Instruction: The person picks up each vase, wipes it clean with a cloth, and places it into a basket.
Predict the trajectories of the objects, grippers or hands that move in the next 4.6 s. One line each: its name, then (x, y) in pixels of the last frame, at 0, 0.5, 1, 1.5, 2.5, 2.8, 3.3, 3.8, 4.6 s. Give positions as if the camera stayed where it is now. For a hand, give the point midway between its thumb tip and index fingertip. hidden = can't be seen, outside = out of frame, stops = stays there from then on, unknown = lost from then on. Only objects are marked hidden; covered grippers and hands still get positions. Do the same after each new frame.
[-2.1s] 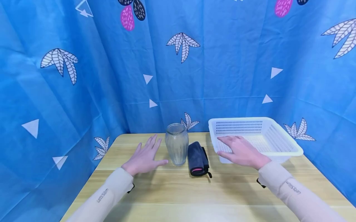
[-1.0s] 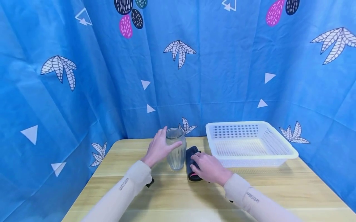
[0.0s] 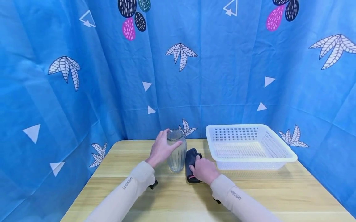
dark gray and pink cloth: (194, 166) (192, 166) (191, 166) (190, 159) (189, 148) (190, 154) (192, 170) (192, 154) (192, 171)
right hand: (192, 162) (189, 161) (187, 159) (189, 147) (187, 142) (188, 147) (188, 161) (189, 142) (187, 162)

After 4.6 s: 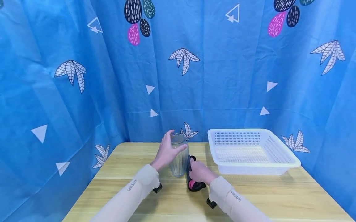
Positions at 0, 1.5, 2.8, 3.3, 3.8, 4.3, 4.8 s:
dark gray and pink cloth: (193, 174) (192, 168) (193, 155) (194, 174) (196, 160) (194, 154) (195, 172)
right hand: (189, 165) (187, 158) (189, 146) (188, 163) (190, 149) (190, 145) (189, 161)

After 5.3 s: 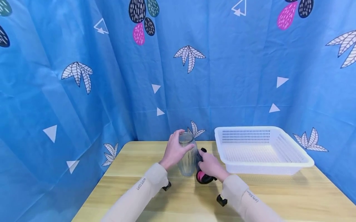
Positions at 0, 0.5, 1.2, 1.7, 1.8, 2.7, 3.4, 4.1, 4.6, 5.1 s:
dark gray and pink cloth: (202, 167) (199, 151) (202, 174) (203, 168) (202, 163) (202, 164) (202, 172) (200, 152) (200, 169) (202, 170)
right hand: (196, 156) (195, 142) (195, 165) (196, 157) (197, 152) (198, 155) (196, 160) (197, 142) (196, 159) (195, 158)

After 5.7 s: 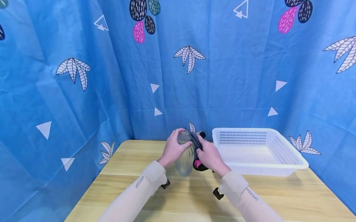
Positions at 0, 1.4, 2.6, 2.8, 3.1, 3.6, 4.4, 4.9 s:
dark gray and pink cloth: (199, 152) (200, 171) (200, 173) (200, 172) (200, 165) (199, 151) (199, 171) (199, 153)
right hand: (195, 141) (193, 160) (194, 162) (194, 161) (195, 154) (196, 141) (194, 160) (195, 141)

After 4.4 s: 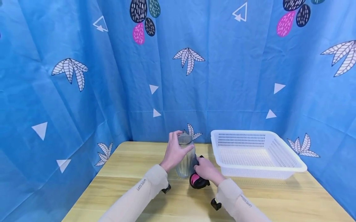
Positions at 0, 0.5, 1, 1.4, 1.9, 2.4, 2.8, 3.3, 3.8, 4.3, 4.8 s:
dark gray and pink cloth: (198, 173) (198, 155) (197, 159) (197, 169) (199, 172) (199, 154) (199, 168) (200, 176) (200, 157) (199, 163) (200, 177)
right hand: (193, 163) (194, 143) (194, 149) (193, 159) (193, 161) (195, 144) (194, 157) (193, 165) (195, 146) (195, 153) (193, 168)

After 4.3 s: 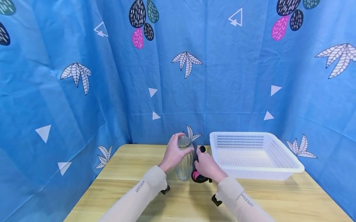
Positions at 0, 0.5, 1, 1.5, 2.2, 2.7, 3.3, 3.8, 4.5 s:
dark gray and pink cloth: (199, 165) (199, 179) (201, 169) (199, 162) (200, 177) (200, 161) (200, 172) (201, 177) (200, 160)
right hand: (194, 155) (193, 170) (192, 160) (194, 152) (193, 169) (194, 149) (193, 162) (193, 168) (194, 149)

